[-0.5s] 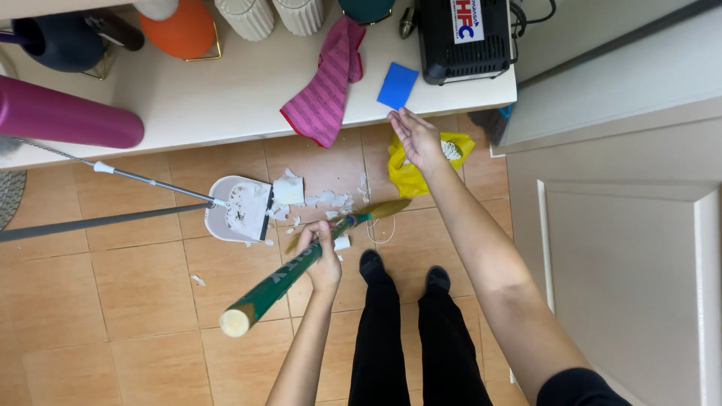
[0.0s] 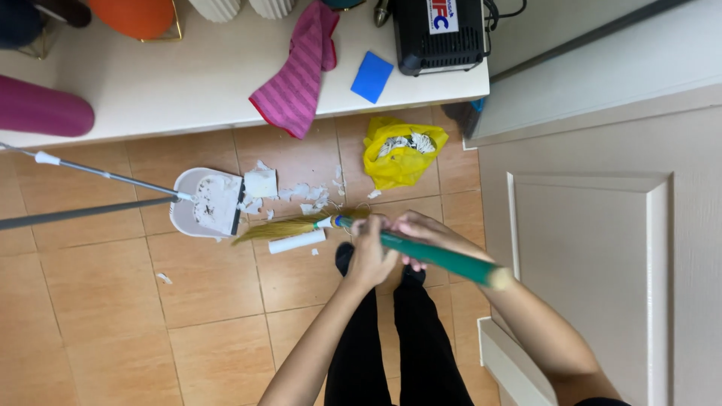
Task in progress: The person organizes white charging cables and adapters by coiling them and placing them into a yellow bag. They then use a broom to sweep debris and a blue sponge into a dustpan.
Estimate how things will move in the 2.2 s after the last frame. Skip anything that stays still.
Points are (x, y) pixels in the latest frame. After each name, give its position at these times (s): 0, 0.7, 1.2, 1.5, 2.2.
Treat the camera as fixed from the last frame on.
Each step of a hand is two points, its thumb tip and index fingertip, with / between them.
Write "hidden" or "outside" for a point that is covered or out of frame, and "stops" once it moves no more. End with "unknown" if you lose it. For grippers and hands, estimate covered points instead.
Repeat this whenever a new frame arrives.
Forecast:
green-handled straw broom: (378, 237) (441, 245) (494, 271) (468, 288) (434, 272)
left hand: (396, 241)/(387, 227) (454, 273)/(461, 254) (393, 341)/(388, 323) (385, 338)/(379, 323) (423, 306)/(419, 288)
right hand: (405, 219)/(394, 231) (517, 314)/(504, 312) (497, 315)/(501, 313) (498, 361)/(492, 339) (462, 321)/(460, 306)

